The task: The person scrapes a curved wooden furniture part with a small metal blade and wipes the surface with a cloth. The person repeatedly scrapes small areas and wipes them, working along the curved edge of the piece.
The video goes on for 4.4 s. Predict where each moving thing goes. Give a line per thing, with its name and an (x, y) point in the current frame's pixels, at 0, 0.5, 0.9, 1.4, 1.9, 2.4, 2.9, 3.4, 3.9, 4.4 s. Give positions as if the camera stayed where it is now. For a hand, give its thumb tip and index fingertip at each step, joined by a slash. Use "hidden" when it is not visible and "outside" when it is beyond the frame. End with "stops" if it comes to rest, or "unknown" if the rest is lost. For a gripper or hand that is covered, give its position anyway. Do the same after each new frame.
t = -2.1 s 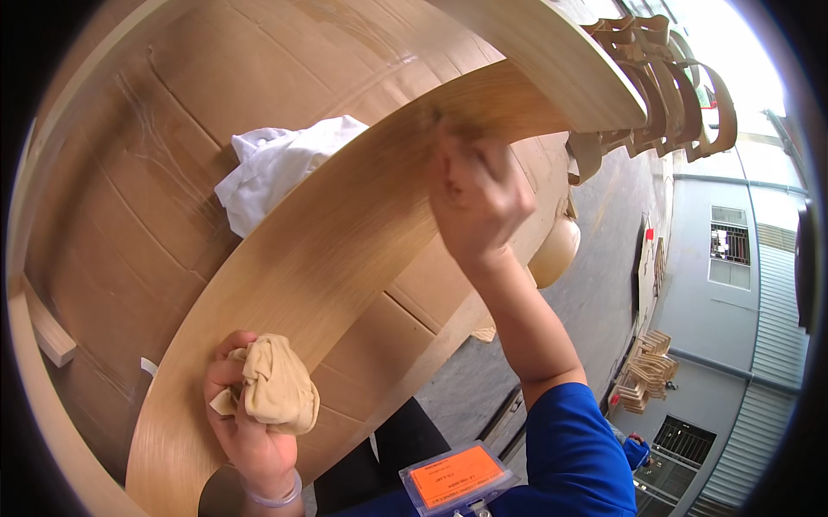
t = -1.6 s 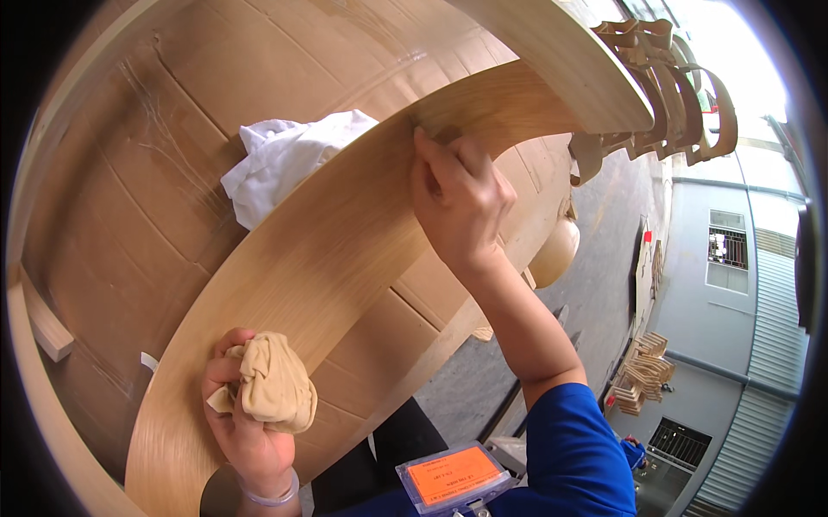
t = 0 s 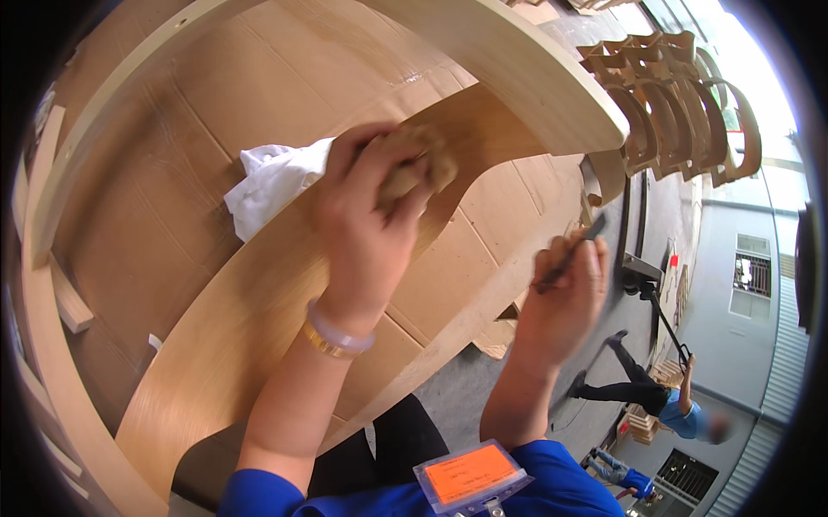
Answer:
crumpled beige cloth: (417, 168) (306, 258) (273, 344) (263, 347) (260, 342) (255, 340) stops
small metal blade: (580, 246) (568, 247) (396, 187) (433, 152) (357, 184) hidden hidden hidden (343, 193) (343, 180)
left hand: (418, 175)/(411, 150) (293, 262)/(292, 244) (237, 353)/(246, 301) (254, 362)/(237, 307) (249, 359)/(238, 303) (240, 356)/(235, 297) stops
right hand: (585, 245)/(587, 227) (562, 250)/(561, 239) (411, 203)/(408, 199) (422, 186)/(419, 179) (389, 190)/(381, 177) (400, 185)/(392, 176) (403, 182)/(401, 172) (363, 205)/(357, 195) (380, 200)/(372, 191) (373, 194)/(365, 182)

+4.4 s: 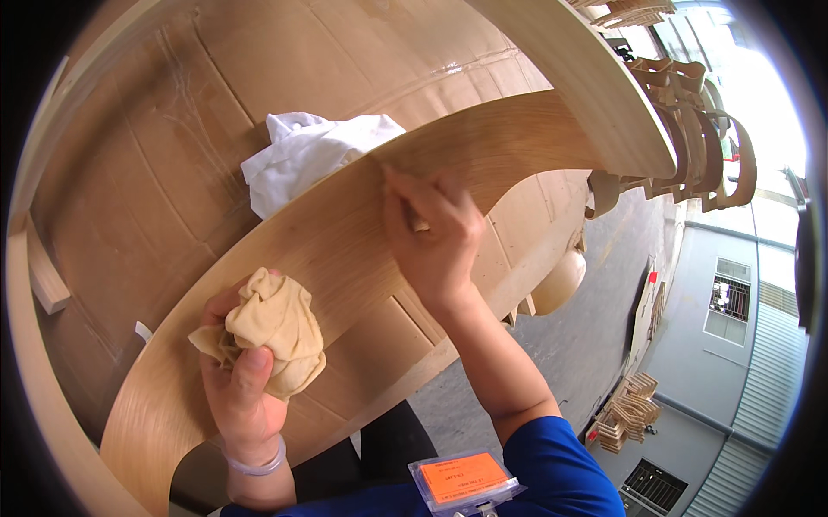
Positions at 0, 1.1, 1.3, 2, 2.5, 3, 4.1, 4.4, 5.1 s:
crumpled beige cloth: (273, 330) (268, 325) (265, 327) (288, 341) (291, 340) (294, 338) (301, 347) (292, 348) (276, 352)
small metal blade: (378, 163) (374, 195) (438, 181) (580, 158) (567, 163) (562, 164) (561, 152) (569, 143) (551, 107)
left hand: (255, 353)/(248, 279) (250, 346)/(240, 277) (235, 347)/(236, 277) (269, 365)/(266, 285) (267, 364)/(262, 283) (269, 364)/(262, 282) (275, 375)/(265, 294) (265, 377)/(256, 292) (252, 380)/(247, 297)
right hand: (406, 182)/(403, 168) (391, 212)/(383, 200) (441, 196)/(446, 184) (581, 187)/(583, 173) (578, 184)/(578, 186) (572, 180)/(575, 187) (577, 175)/(572, 177) (584, 172)/(570, 154) (560, 140)/(546, 132)

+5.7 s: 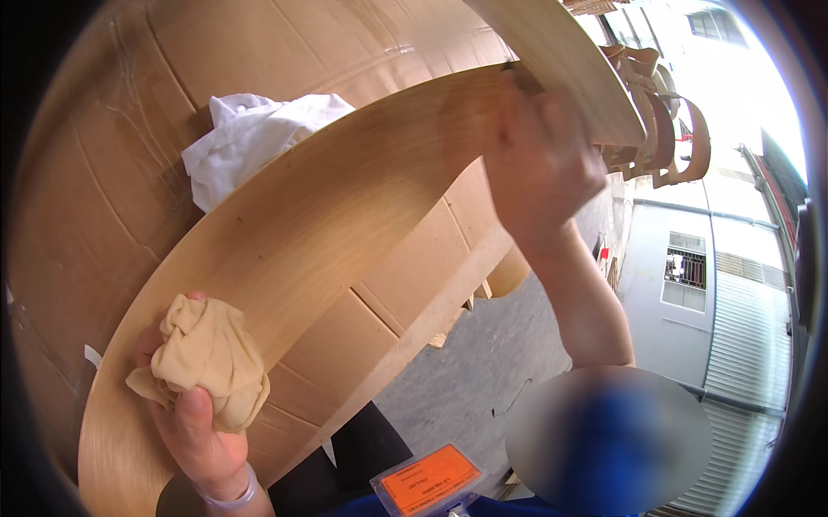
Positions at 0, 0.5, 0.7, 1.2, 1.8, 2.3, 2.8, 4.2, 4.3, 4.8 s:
crumpled beige cloth: (208, 359) (203, 362) (201, 360) (207, 362) (198, 363) (199, 369) (198, 370) (499, 99) (459, 111) (423, 124)
small metal blade: (507, 70) (503, 72) (514, 64) (510, 74) (518, 68) (472, 79) (474, 77) (515, 223) (521, 222) (527, 212)
left hand: (179, 394)/(166, 301) (172, 398)/(157, 303) (170, 399)/(159, 306) (179, 400)/(169, 310) (169, 401)/(163, 313) (169, 409)/(159, 309) (169, 409)/(158, 310) (491, 107)/(495, 82) (453, 121)/(456, 95) (439, 130)/(444, 101)
right hand: (514, 105)/(505, 94) (515, 107)/(498, 89) (520, 104)/(505, 83) (515, 99)/(510, 105) (522, 95)/(516, 90) (479, 105)/(472, 92) (479, 108)/(475, 97) (508, 236)/(521, 222) (514, 237)/(527, 223) (523, 216)/(531, 211)

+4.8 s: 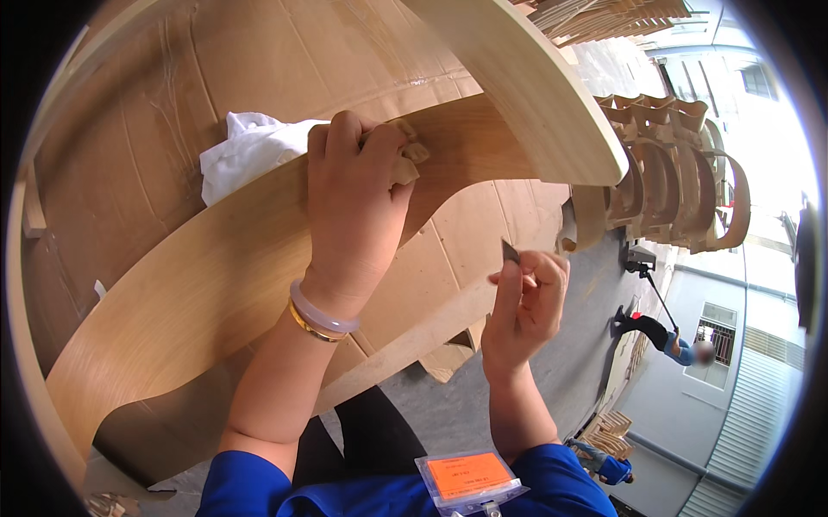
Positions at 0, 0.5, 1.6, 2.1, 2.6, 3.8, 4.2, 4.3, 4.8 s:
crumpled beige cloth: (404, 153) (426, 148) (286, 250) (264, 260) (261, 265) (277, 254) (269, 257) (268, 256) (261, 259)
small metal blade: (510, 253) (513, 237) (508, 182) (510, 179) (512, 190) (482, 150) (445, 164) (443, 169) (438, 184)
left hand: (422, 160)/(424, 132) (427, 151)/(432, 125) (297, 234)/(291, 217) (271, 254)/(259, 227) (269, 261)/(254, 232) (288, 251)/(267, 221) (279, 254)/(259, 225) (272, 252)/(260, 222) (267, 257)/(250, 224)
right hand: (506, 258)/(512, 253) (519, 258)/(525, 246) (516, 216)/(502, 201) (524, 214)/(508, 194) (532, 223)/(521, 208) (482, 182)/(478, 181) (457, 194)/(450, 186) (461, 194)/(456, 185) (463, 201)/(458, 197)

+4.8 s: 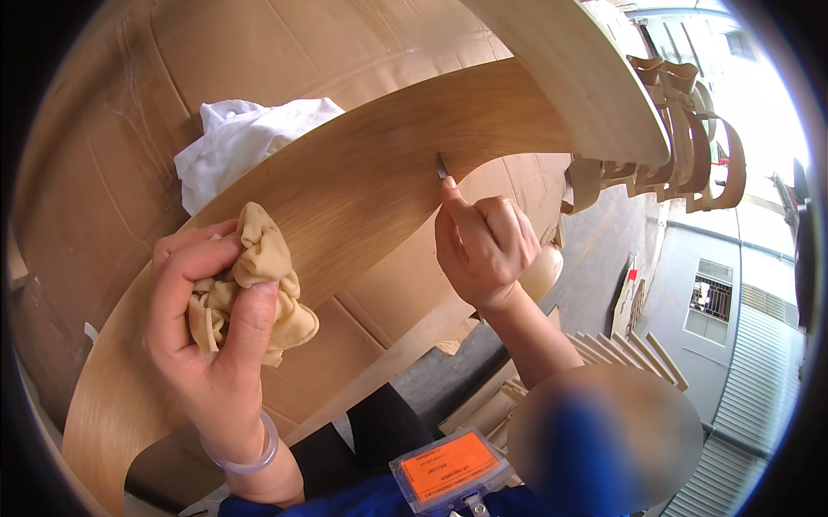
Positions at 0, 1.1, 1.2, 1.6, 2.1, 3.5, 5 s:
crumpled beige cloth: (256, 287) (253, 279) (253, 279) (241, 284) (239, 294) (295, 275) (403, 208)
small metal blade: (441, 168) (462, 177) (470, 175) (468, 177) (472, 175) (470, 185) (519, 213)
left hand: (263, 283)/(236, 249) (262, 281)/(230, 241) (262, 280)/(232, 242) (246, 284)/(219, 245) (240, 292)/(216, 256) (300, 265)/(278, 240) (402, 211)/(407, 197)
right hand: (469, 184)/(465, 182) (480, 192)/(482, 200) (486, 190)/(489, 203) (471, 200)/(475, 218) (478, 200)/(480, 216) (490, 208)/(485, 214) (527, 229)/(539, 214)

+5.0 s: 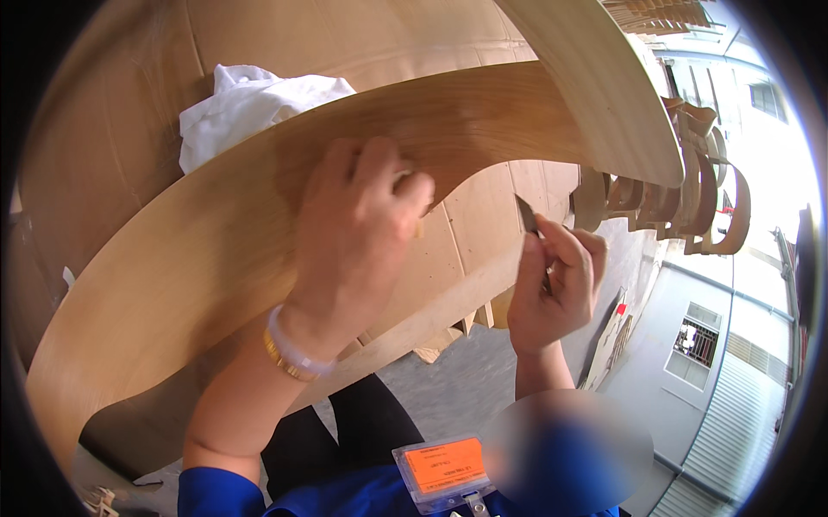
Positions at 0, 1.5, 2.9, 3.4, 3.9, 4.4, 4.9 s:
crumpled beige cloth: (410, 194) (227, 250) (229, 234) (226, 236) (239, 228) (254, 219) (406, 190)
small metal blade: (527, 217) (482, 187) (475, 180) (462, 189) (422, 216) (460, 183) (553, 180)
left hand: (408, 196)/(416, 183) (229, 242)/(220, 205) (230, 225)/(218, 183) (226, 227)/(213, 189) unknown
right hand: (532, 235)/(548, 220) (500, 204)/(488, 197) (472, 195)/(469, 196) (472, 198)/(469, 199) (438, 213)/(438, 218) (470, 215)/(478, 207) (535, 202)/(553, 184)

